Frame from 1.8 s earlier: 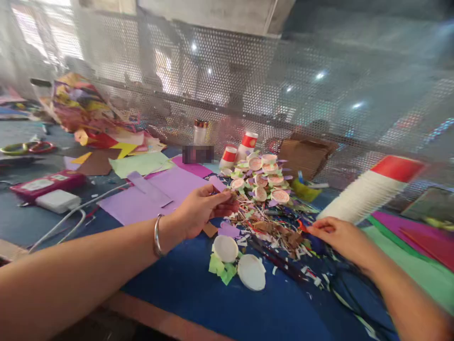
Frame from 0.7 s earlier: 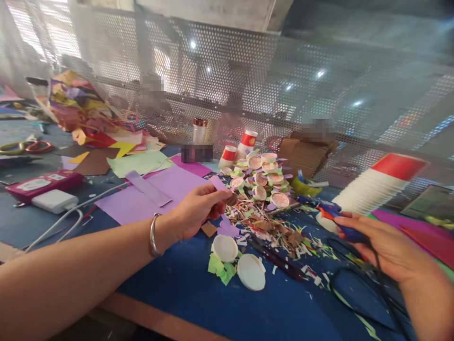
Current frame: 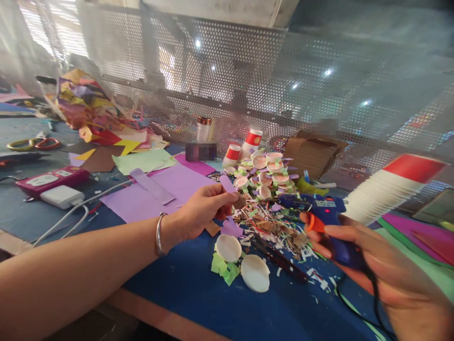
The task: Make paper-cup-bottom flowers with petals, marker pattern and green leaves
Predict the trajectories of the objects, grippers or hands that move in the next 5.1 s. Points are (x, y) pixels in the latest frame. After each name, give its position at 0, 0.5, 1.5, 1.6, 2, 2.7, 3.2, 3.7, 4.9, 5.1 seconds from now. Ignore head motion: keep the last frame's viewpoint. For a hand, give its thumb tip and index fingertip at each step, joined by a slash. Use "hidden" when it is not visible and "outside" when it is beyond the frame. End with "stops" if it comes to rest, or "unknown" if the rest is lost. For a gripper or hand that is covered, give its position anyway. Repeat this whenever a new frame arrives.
blue hot glue gun: (325, 216) (311, 224) (306, 228) (306, 228) (307, 228) (307, 230) (307, 230) (326, 215) (326, 245) (327, 245)
left hand: (239, 197)/(229, 204) (241, 199)/(234, 208) (242, 205)/(235, 211) (243, 205)/(235, 211) (243, 206)/(234, 211) (246, 204)/(235, 211) (247, 204)/(237, 211) (244, 199)/(239, 207) (243, 200)/(235, 209) (244, 202)/(235, 211)
right hand: (317, 224)/(319, 230) (295, 231)/(306, 258) (285, 234)/(282, 223) (285, 234)/(282, 224) (286, 235)/(284, 225) (287, 233)/(291, 224) (288, 234)/(294, 226) (305, 216)/(308, 230) (309, 225)/(336, 241) (278, 228)/(284, 226)

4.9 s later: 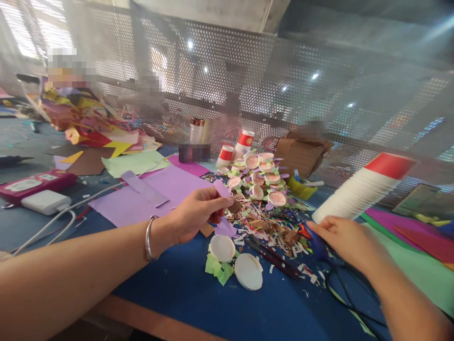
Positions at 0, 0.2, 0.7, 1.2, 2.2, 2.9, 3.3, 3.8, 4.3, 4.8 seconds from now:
purple paper strip with cardboard piece: (225, 193) (225, 195) (232, 204) (232, 204) (237, 212) (240, 213) (244, 213) (248, 224) stops
left hand: (235, 200)/(227, 209) (237, 201)/(227, 211) (245, 211)/(242, 221) (245, 210)/(237, 220) (262, 227)/(247, 225) (270, 232)/(255, 229) (259, 210)/(252, 222) (252, 222)/(238, 210) (254, 226)/(240, 214) (247, 221)/(240, 214)
right hand: (299, 223)/(324, 237) (270, 226)/(275, 224) (251, 238)/(246, 241) (255, 226)/(255, 233) (255, 222)/(258, 234) (254, 225)/(255, 232) (255, 223)/(256, 230) (252, 231)/(253, 224) (247, 231)/(249, 223) (248, 233)/(249, 223)

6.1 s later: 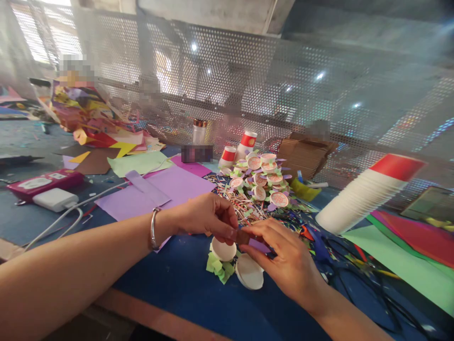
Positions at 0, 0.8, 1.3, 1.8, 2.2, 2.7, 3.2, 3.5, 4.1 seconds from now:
purple paper strip with cardboard piece: (245, 239) (251, 226) (254, 222) (246, 222) (242, 222) (241, 223) (243, 224) (242, 219) (232, 204)
smaller white paper cup bottom: (223, 249) (223, 249) (239, 225) (241, 224) (243, 224) (244, 232) (245, 230) (244, 230) (233, 213)
left hand: (245, 238)/(237, 231) (217, 231)/(215, 233) (249, 226)/(241, 218) (251, 225)/(246, 226) (248, 232)/(247, 227) (245, 236)/(250, 221) (248, 240)/(256, 226) (248, 230)/(253, 222) (233, 209)/(236, 209)
right hand: (243, 245)/(242, 234) (251, 232)/(254, 225) (254, 228)/(256, 220) (252, 230)/(250, 218) (255, 226)/(254, 217) (256, 226)/(254, 220) (256, 228)/(253, 223) (255, 227)/(253, 222) (239, 272)/(246, 257)

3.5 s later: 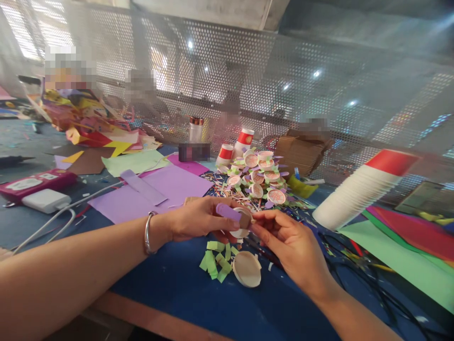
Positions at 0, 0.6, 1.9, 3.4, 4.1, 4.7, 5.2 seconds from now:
purple paper strip with cardboard piece: (239, 217) (229, 202) (230, 199) (229, 225) (227, 228) (228, 234) (226, 235)
smaller white paper cup bottom: (240, 227) (229, 211) (228, 207) hidden hidden hidden hidden
larger white paper cup bottom: (247, 268) (245, 267) (253, 253) (244, 226) (243, 229) (243, 238) (241, 237)
left hand: (244, 227)/(250, 219) (230, 207)/(232, 207) (233, 206)/(234, 201) (245, 252)/(248, 222) (244, 256)/(243, 226) (240, 264)/(239, 233) (241, 262)/(238, 232)
right hand: (252, 225)/(250, 220) (236, 270)/(242, 255) (257, 234)/(252, 241) (248, 236)/(238, 215) (249, 240)/(237, 220) (248, 248)/(238, 226) (246, 248)/(236, 226)

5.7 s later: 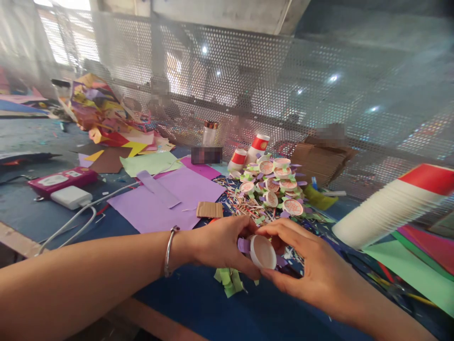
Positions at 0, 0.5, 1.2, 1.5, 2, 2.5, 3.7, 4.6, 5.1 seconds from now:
purple paper strip with cardboard piece: (245, 245) (245, 240) (244, 232) (245, 233) (246, 236) (247, 235) hidden hidden hidden
larger white paper cup bottom: (262, 253) (263, 250) (261, 240) (262, 242) (261, 243) (262, 241) (261, 241) (257, 241) (254, 246)
left hand: (263, 283)/(258, 246) (262, 273)/(261, 247) (261, 257)/(262, 239) (260, 261)/(263, 240) (269, 273)/(264, 243) (271, 266)/(264, 241) (260, 251)/(265, 236) (260, 245)/(265, 244) (254, 241)/(259, 249)
right hand: (268, 264)/(256, 240) (264, 260)/(255, 240) (266, 253)/(257, 245) (270, 256)/(264, 253) (271, 257)/(263, 252) (272, 253)/(263, 251) (274, 252)/(269, 261) (271, 252)/(259, 257) (271, 258)/(255, 263)

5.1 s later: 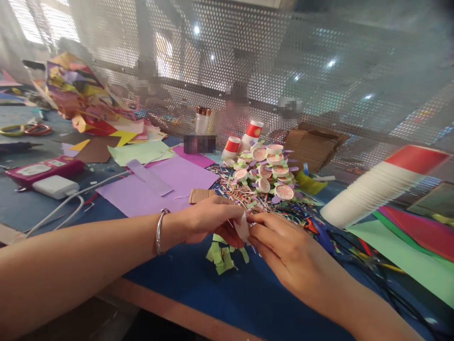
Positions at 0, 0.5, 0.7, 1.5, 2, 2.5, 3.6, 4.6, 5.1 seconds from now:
purple paper strip with cardboard piece: hidden hidden (237, 214) (246, 216) (257, 214) (268, 213) (270, 213) (261, 203) (264, 202)
smaller white paper cup bottom: hidden hidden hidden hidden hidden (245, 213) (248, 212) (252, 215) (257, 214)
larger white paper cup bottom: (243, 226) (242, 226) (250, 216) (257, 217) (254, 220) hidden (257, 212) (260, 215) (263, 214)
left hand: (243, 222)/(247, 229) (255, 222)/(253, 222) (252, 225)/(253, 199) (250, 224)/(236, 223) (253, 221)/(244, 206) (241, 217)/(245, 206) (248, 222)/(240, 208) (259, 237)/(260, 228) (258, 220)/(252, 226)
right hand: (258, 236)/(243, 242) (256, 236)/(247, 241) (257, 230)/(255, 221) (261, 227)/(256, 203) (255, 230)/(250, 206) (271, 218)/(264, 209) (270, 219)/(271, 214) (259, 226)/(266, 213) (259, 230)/(268, 213)

